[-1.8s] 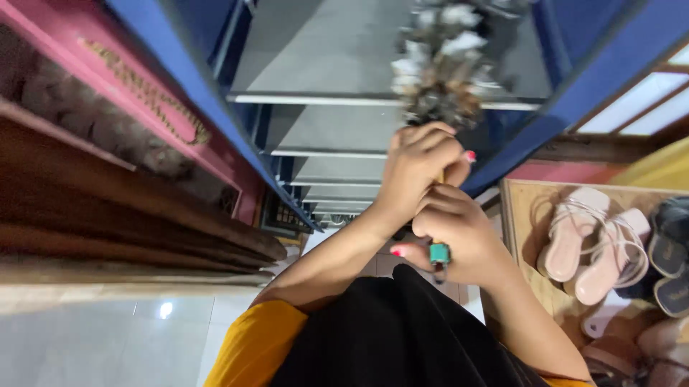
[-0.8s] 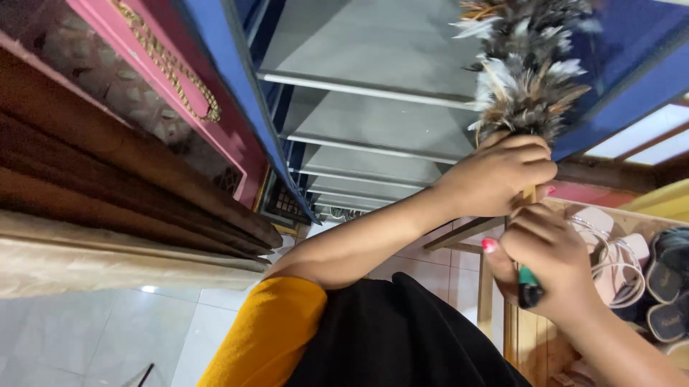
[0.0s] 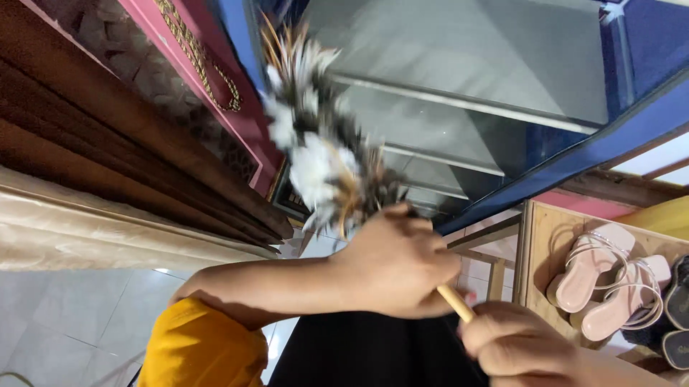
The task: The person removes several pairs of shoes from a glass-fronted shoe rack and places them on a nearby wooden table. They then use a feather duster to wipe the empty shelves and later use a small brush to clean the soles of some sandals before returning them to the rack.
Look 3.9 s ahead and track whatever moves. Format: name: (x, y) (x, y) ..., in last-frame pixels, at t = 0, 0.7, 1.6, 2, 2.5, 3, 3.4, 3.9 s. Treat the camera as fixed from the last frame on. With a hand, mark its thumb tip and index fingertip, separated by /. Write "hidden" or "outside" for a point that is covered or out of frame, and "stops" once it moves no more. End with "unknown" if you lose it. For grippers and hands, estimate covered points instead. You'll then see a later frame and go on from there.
feather duster: (347, 188) (508, 173) (512, 158) (426, 142) (395, 130) (414, 132) (380, 129) (387, 130)
left hand: (460, 297)/(428, 276) (504, 229)/(495, 225) (534, 220)/(520, 216) (439, 192)/(433, 191) (415, 177)/(409, 174) (426, 181)/(426, 178) (410, 186)/(408, 174) (416, 173)/(415, 167)
right hand: outside/(521, 376) (440, 258)/(455, 261) (480, 251)/(487, 263) (402, 235)/(411, 237) (376, 225)/(385, 226) (392, 225)/(402, 226) (401, 226)/(404, 225) (423, 216)/(421, 226)

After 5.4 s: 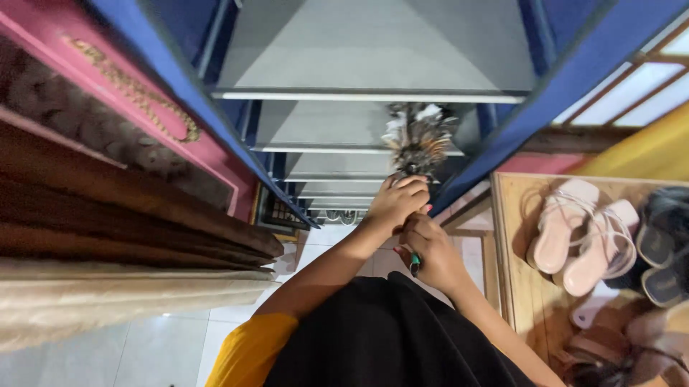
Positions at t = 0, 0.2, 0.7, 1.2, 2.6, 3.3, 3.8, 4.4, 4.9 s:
feather duster: (417, 153) (372, 154) (390, 154) (455, 157) (312, 148) (330, 163) (362, 171) (427, 163) (387, 168)
left hand: (430, 210)/(424, 205) (398, 207)/(393, 202) (410, 200)/(408, 200) (481, 215)/(466, 212) (356, 183)/(347, 185) (377, 204)/(368, 205) (419, 223)/(410, 218) (446, 219)/(436, 215) (420, 220)/(407, 214)
right hand: (397, 252)/(400, 244) (378, 252)/(380, 243) (380, 244)/(392, 241) (442, 256)/(447, 255) (351, 245)/(346, 230) (367, 267)/(370, 246) (424, 271)/(422, 261) (414, 286)/(426, 273) (384, 276)/(390, 278)

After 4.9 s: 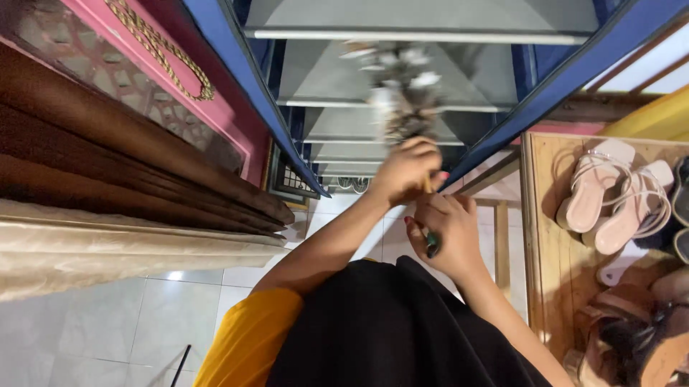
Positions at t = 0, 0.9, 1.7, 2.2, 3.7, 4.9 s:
feather duster: (409, 116) (358, 176) (417, 179) (423, 183) (353, 172) (407, 171)
left hand: (443, 172)/(428, 167) (440, 246)/(414, 243) (464, 228)/(458, 227) (464, 240)/(458, 238) (395, 225)/(394, 221) (429, 218)/(429, 219)
right hand: (411, 226)/(418, 226) (458, 338)/(439, 312) (476, 259)/(468, 244) (484, 255)/(481, 243) (415, 232)/(410, 225) (432, 238)/(429, 229)

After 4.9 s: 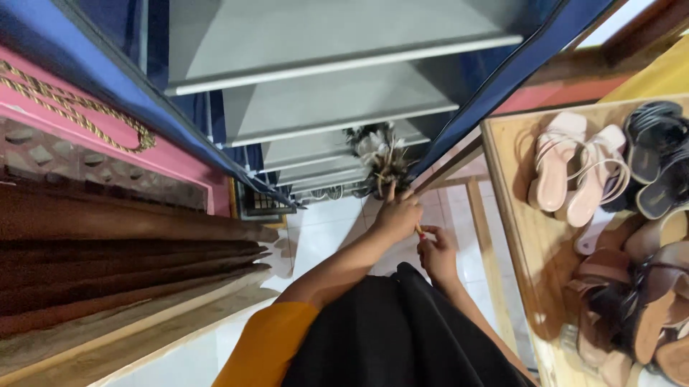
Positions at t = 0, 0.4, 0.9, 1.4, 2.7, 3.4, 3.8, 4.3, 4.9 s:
feather duster: (388, 172) (409, 167) (430, 165) (443, 169) (329, 180) (409, 181) (384, 176) (357, 226) (343, 196)
left hand: (417, 217)/(417, 217) (435, 215)/(434, 212) (454, 218)/(456, 213) (462, 230)/(463, 221) (372, 226)/(365, 214) (468, 223)/(460, 220) (438, 219)/(432, 212) (410, 243)/(402, 243) (389, 222)/(385, 221)
right hand: (423, 239)/(419, 229) (447, 236)/(442, 226) (469, 237)/(464, 229) (473, 245)/(469, 239) (374, 247)/(372, 233) (500, 244)/(489, 241) (486, 229)/(475, 230) (485, 239)/(458, 249) (405, 247)/(406, 242)

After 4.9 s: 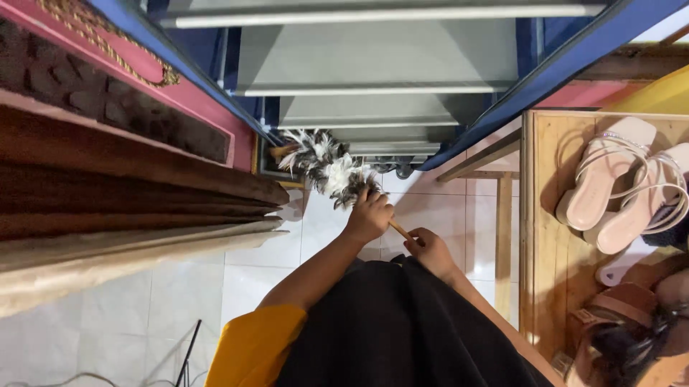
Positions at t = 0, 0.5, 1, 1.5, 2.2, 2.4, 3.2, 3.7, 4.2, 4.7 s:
feather duster: (350, 183) (413, 170) (418, 165) (390, 160) (370, 158) (428, 157) (424, 162) (406, 171) (358, 170) (360, 182)
left hand: (394, 215)/(390, 214) (425, 217)/(428, 211) (426, 213)/(430, 206) (408, 203)/(404, 193) (398, 196)/(398, 191) (430, 204)/(432, 198) (427, 210)/(426, 204) (416, 217)/(417, 212) (387, 217)/(389, 210) (397, 234)/(397, 229)
right hand: (407, 242)/(410, 237) (437, 226)/(435, 219) (434, 221)/(435, 215) (410, 214)/(409, 206) (404, 206)/(405, 202) (429, 218)/(432, 218) (424, 219)/(427, 218) (417, 229)/(421, 228) (396, 224)/(398, 219) (410, 244)/(407, 241)

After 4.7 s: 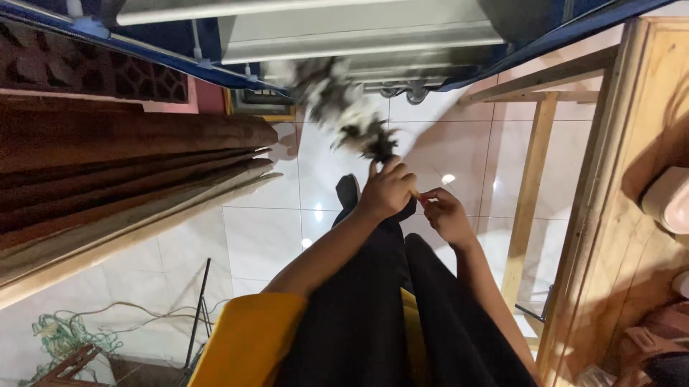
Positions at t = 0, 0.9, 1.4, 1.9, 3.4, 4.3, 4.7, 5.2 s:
feather duster: (361, 129) (473, 79) (459, 79) (339, 95) (420, 34) hidden hidden outside
left hand: (409, 194)/(409, 188) (472, 167)/(475, 142) (471, 175)/(467, 142) (382, 164)/(377, 157) (456, 147)/(451, 134) unknown
right hand: (425, 206)/(422, 201) (466, 192)/(470, 182) (474, 184)/(475, 177) (406, 174)/(404, 167) (523, 256)/(490, 192) unknown

